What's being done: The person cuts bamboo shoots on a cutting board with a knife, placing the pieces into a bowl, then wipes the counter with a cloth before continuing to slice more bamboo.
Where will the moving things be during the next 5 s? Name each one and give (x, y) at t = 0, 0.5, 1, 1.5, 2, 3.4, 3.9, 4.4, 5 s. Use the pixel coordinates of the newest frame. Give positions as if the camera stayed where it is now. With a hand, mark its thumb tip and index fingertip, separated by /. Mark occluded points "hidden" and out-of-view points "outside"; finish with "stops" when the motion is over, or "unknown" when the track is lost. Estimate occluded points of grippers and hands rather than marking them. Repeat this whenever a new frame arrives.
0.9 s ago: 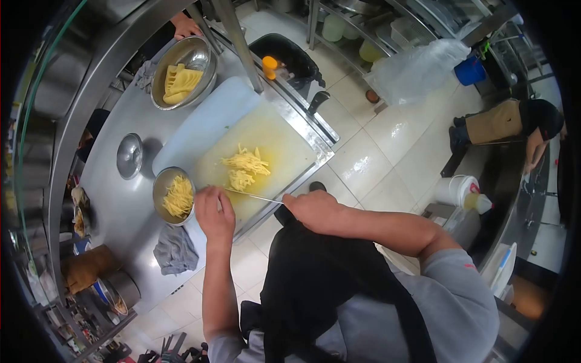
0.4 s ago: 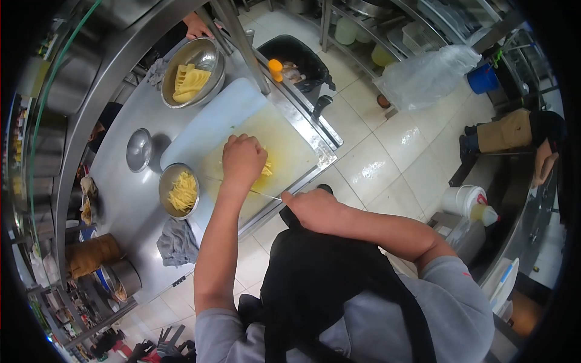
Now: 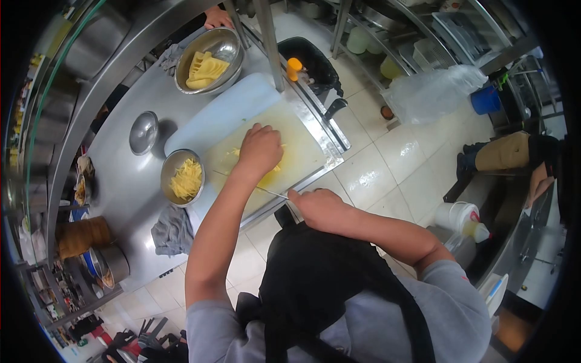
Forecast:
orange-handled knife: (275, 193) (285, 180) (276, 184) (275, 186) (276, 185) (276, 182) (274, 182) (308, 166) (292, 169)
bunch of bamboo shoot strips: (276, 163) (261, 156) (261, 156) (261, 156) (261, 156) (261, 156) (261, 156) (258, 157) (244, 148)
left hand: (276, 146)/(272, 143) (237, 161)/(235, 155) (246, 187)/(246, 179) (247, 185)/(246, 181) (235, 179)/(231, 173) (245, 183)/(244, 176) (244, 182)/(243, 176) (262, 170)/(234, 152) (255, 155)/(231, 143)
right hand: (311, 211)/(299, 198) (314, 198)/(307, 186) (310, 204)/(304, 193) (312, 203)/(304, 195) (311, 204)/(303, 189) (313, 200)/(305, 191) (309, 201)/(304, 191) (329, 186)/(324, 175) (314, 181)/(307, 169)

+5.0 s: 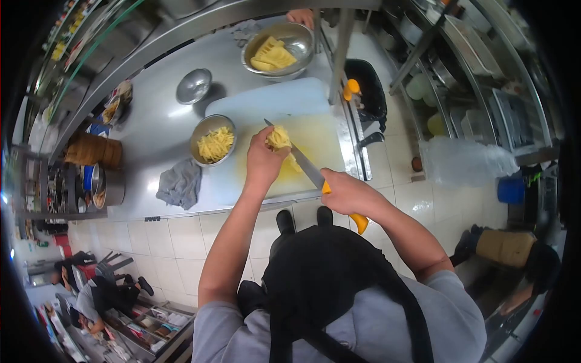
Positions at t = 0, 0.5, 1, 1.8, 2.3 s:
orange-handled knife: (314, 175) (241, 163) (232, 161) (241, 151) (248, 149)
bunch of bamboo shoot strips: (280, 139) (205, 147) (215, 148) (217, 138) (217, 138)
left hand: (286, 149)/(270, 129) (205, 151)/(195, 134) (206, 150)/(209, 135) (221, 165)/(224, 147) (217, 154)/(214, 132)
right hand: (328, 194)/(326, 181) (254, 178)/(254, 167) (238, 180)/(242, 166) (264, 162)/(259, 152) (276, 163)/(271, 151)

